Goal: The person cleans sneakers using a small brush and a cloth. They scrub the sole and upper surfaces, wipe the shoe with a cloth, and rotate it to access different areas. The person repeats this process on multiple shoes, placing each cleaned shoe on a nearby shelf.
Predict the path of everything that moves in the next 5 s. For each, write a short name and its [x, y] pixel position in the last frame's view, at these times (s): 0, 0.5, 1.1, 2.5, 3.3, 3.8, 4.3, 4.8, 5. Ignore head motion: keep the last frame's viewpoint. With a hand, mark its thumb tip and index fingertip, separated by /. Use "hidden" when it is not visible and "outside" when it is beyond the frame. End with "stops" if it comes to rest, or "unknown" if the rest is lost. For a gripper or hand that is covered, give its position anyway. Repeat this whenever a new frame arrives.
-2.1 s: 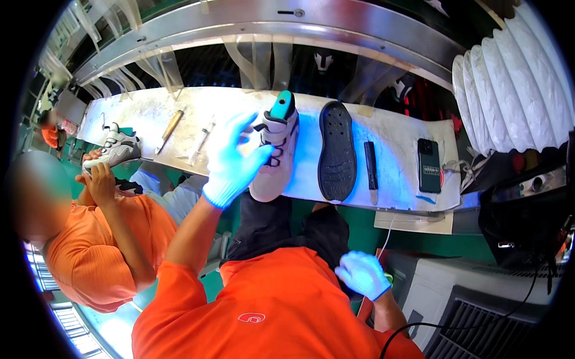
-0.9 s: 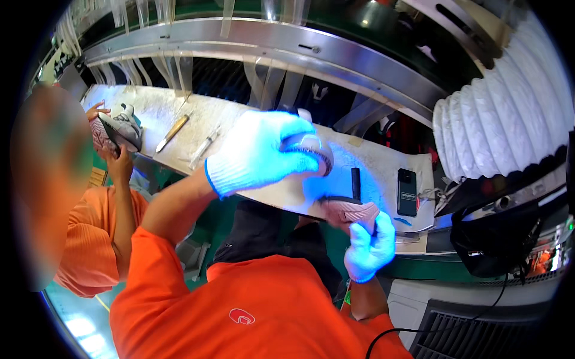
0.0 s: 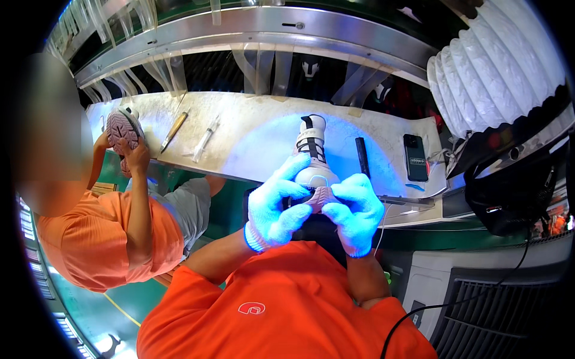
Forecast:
white and pink sneaker upper on teal last: [313, 157] [314, 162] [312, 158] [321, 152] [315, 143] [304, 138] [297, 149] [297, 142] [296, 134]
black shoe sole with pink tread: [319, 199] [318, 199] [317, 192] [330, 193] [310, 171] [285, 159] [298, 177] [296, 165] [292, 153]
left hand: [307, 206]/[304, 191] [322, 213]/[304, 201] [322, 206]/[303, 198] [304, 193]/[307, 177] [288, 200]/[292, 164] [273, 175]/[272, 147] [274, 177]/[270, 146] [268, 165]/[267, 139] [262, 148]/[263, 127]
right hand: [323, 207]/[333, 190] [322, 213]/[333, 200] [322, 206]/[333, 195] [295, 202]/[327, 165] [287, 191]/[310, 148] [260, 170]/[286, 139] [270, 197]/[301, 179] [272, 185]/[300, 169] [266, 174]/[295, 155]

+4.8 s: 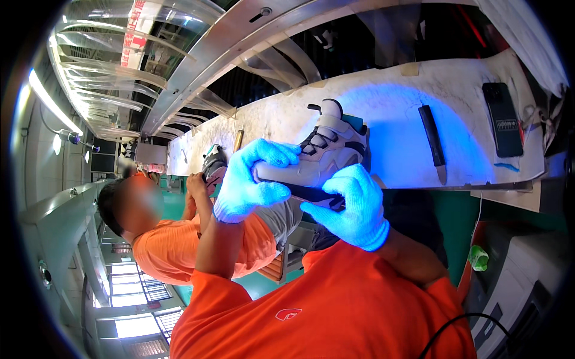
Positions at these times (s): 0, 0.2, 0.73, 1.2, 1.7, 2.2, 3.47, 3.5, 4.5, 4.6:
white and pink sneaker upper on teal last: [319, 154] [318, 144] [318, 142] [323, 142] [318, 137] [313, 140] [325, 165] [324, 164] [315, 163] [315, 162]
black shoe sole with pink tread: [310, 194] [305, 181] [306, 176] [315, 176] [311, 169] [312, 169] [316, 195] [315, 194] [297, 201] [294, 199]
left hand: [286, 196]/[283, 163] [276, 178]/[277, 150] [289, 181]/[285, 149] [291, 182]/[291, 149] [282, 177]/[288, 146] [303, 166]/[295, 137] [292, 206]/[297, 170] [292, 206]/[297, 170] [318, 199]/[299, 156] [322, 193]/[300, 156]
right hand: [307, 206]/[328, 188] [301, 194]/[320, 172] [296, 190]/[316, 155] [313, 192]/[334, 158] [311, 186]/[333, 147] [302, 179]/[319, 144] [324, 207]/[343, 168] [323, 208]/[343, 168] [306, 201]/[319, 162] [307, 203]/[319, 162]

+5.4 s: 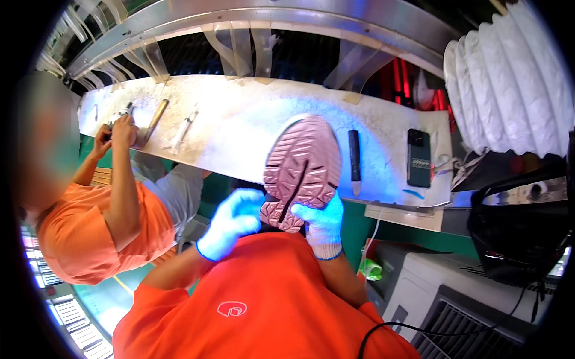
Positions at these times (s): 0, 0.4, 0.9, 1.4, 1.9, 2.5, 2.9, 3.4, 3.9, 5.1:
white and pink sneaker upper on teal last: [285, 145] [304, 143] [272, 193] [246, 191] [270, 188] [264, 188] [277, 197] [282, 202] [292, 211] [270, 182]
black shoe sole with pink tread: [301, 172] [308, 180] [253, 225] [228, 224] [236, 192] [252, 235] [243, 203] [287, 262] [292, 267] [271, 243]
left hand: [256, 219]/[258, 192] [287, 225]/[281, 203] [270, 244]/[256, 217] [228, 264]/[226, 242] [258, 266]/[261, 241] [261, 245]/[254, 224] [286, 258]/[284, 256] [296, 259]/[301, 244] [305, 275]/[310, 261] [281, 259]/[292, 219]
right hand: [288, 209]/[312, 172] [289, 222]/[313, 187] [249, 248]/[262, 193] [215, 256]/[234, 203] [245, 268]/[268, 206] [257, 274]/[281, 205] [269, 284]/[294, 226] [274, 284]/[306, 239] [298, 273]/[314, 243] [282, 253]/[286, 210]

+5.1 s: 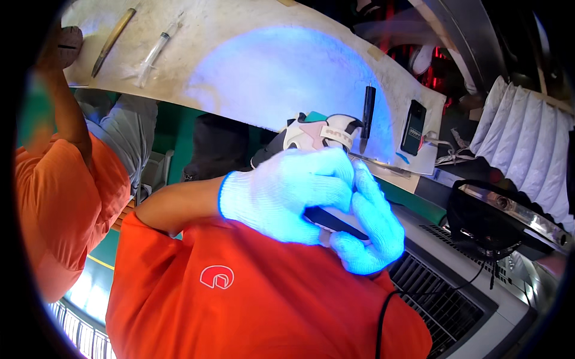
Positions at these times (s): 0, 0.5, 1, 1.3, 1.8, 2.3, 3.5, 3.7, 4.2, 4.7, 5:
white and pink sneaker upper on teal last: [316, 144] [311, 152] [325, 126] [323, 94] [320, 90] [317, 106] [321, 83] [313, 80] [307, 99] [321, 86] [355, 102]
black shoe sole with pink tread: [322, 220] [294, 203] [328, 195] [336, 170] [330, 149] [311, 136] [331, 140] [327, 147] [293, 129] [346, 116] [372, 123]
left hand: [326, 234]/[361, 200] [301, 220]/[288, 191] [324, 214]/[335, 174] [322, 176]/[343, 147] [327, 163]/[337, 132] [287, 145]/[294, 113] [313, 147]/[322, 123] [314, 149]/[333, 126] [239, 83]/[261, 57] [319, 131]/[363, 75] [372, 167]/[379, 91]
right hand: [331, 229]/[347, 186] [323, 225]/[341, 187] [329, 230]/[349, 218] [330, 193]/[353, 163] [324, 163]/[335, 133] [327, 157]/[340, 118] [327, 150]/[343, 110] [324, 134]/[331, 109] [347, 134]/[357, 123] [370, 89]/[340, 74] [361, 101]/[356, 71]

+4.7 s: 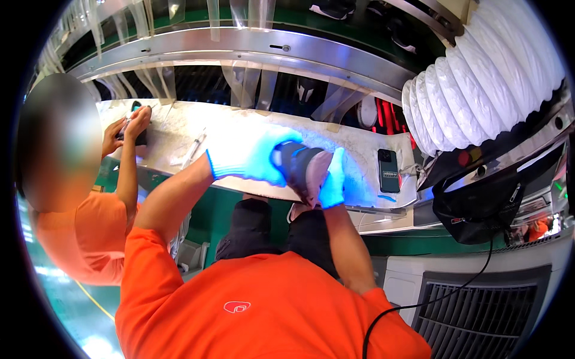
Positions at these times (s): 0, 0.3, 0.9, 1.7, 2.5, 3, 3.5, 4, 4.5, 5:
white and pink sneaker upper on teal last: [289, 160] [309, 161] [307, 170] [300, 174] [319, 176] [335, 179] [340, 180] [341, 181] [321, 205] [323, 208]
black shoe sole with pink tread: [313, 175] [329, 172] [335, 176] [340, 185] [342, 186] [355, 184] [360, 181] [357, 177] [347, 204] [346, 212]
left hand: [280, 179]/[298, 140] [314, 188]/[310, 145] [299, 196]/[303, 152] [293, 191]/[302, 151] [301, 198]/[318, 156] [320, 195]/[325, 166] [321, 190]/[327, 169] [323, 186]/[328, 168] [324, 236]/[329, 202] [325, 244]/[328, 220]
right hand: [332, 154]/[312, 152] [321, 162]/[318, 145] [331, 210]/[340, 148] [343, 183]/[339, 163] [356, 204]/[352, 162] [374, 208]/[357, 155] [374, 186]/[375, 151] [361, 178]/[372, 152] [353, 224]/[363, 188] [371, 222]/[358, 205]

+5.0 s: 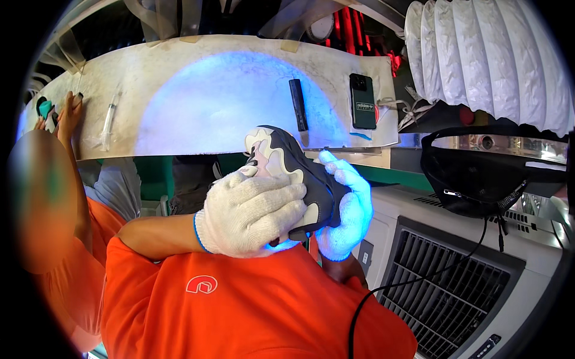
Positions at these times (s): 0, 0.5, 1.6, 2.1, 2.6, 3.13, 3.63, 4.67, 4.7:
white and pink sneaker upper on teal last: [286, 180] [275, 156] [187, 119] [194, 125] [185, 144] [188, 148] [196, 148] [171, 156] [170, 157]
black shoe sole with pink tread: [319, 184] [310, 197] [196, 169] [201, 180] [198, 194] [197, 196] [214, 202] [188, 196] [187, 196]
black-handled knife tool: [299, 109] [299, 109] [243, 102] [246, 139] [230, 134] [234, 136] [252, 143] [205, 141] [204, 142]
left hand: [295, 228]/[297, 206] [267, 213]/[266, 124] [191, 206]/[168, 100] [212, 207]/[183, 103] [204, 221]/[169, 128] [206, 212]/[184, 121] [227, 207]/[207, 122] [201, 209]/[161, 145] [201, 208]/[162, 146]
right hand: [353, 198]/[335, 170] [327, 228]/[330, 160] [261, 50]/[253, 69] [305, 64]/[290, 96] [285, 69]/[252, 91] [296, 83]/[257, 107] [322, 86]/[277, 113] [255, 76]/[219, 97] [255, 77]/[218, 99]

